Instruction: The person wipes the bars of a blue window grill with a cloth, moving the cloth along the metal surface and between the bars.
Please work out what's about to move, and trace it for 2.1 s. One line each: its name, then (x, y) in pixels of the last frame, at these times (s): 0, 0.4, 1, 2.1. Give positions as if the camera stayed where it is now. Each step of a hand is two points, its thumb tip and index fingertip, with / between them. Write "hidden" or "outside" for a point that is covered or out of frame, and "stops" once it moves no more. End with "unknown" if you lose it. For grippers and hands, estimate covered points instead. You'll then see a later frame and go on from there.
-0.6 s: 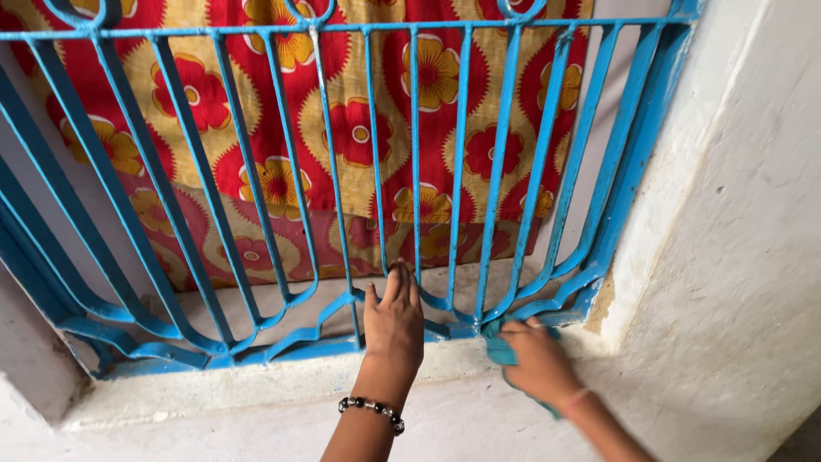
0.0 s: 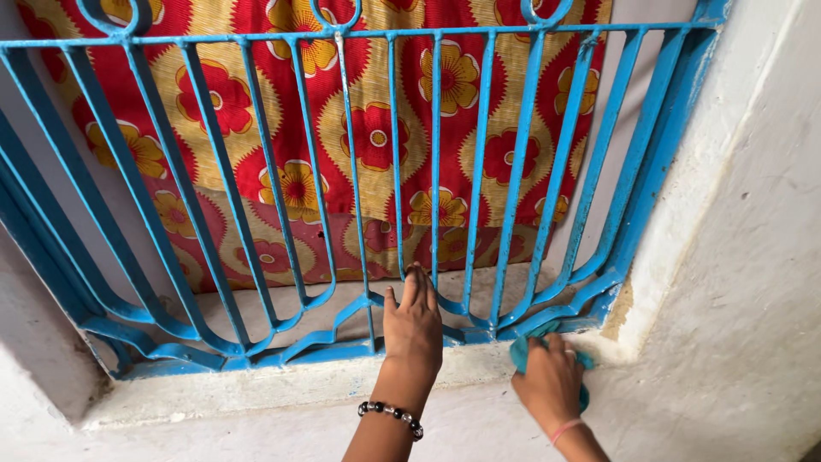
teal cloth: (545, 357) (486, 362) (455, 407) (448, 283)
left hand: (430, 329)/(425, 273) (427, 337)/(434, 284) (421, 397)/(408, 378) (334, 246)/(326, 246)
right hand: (523, 373)/(527, 351) (462, 388)/(467, 347) (468, 405)/(460, 372) (489, 229)/(484, 194)

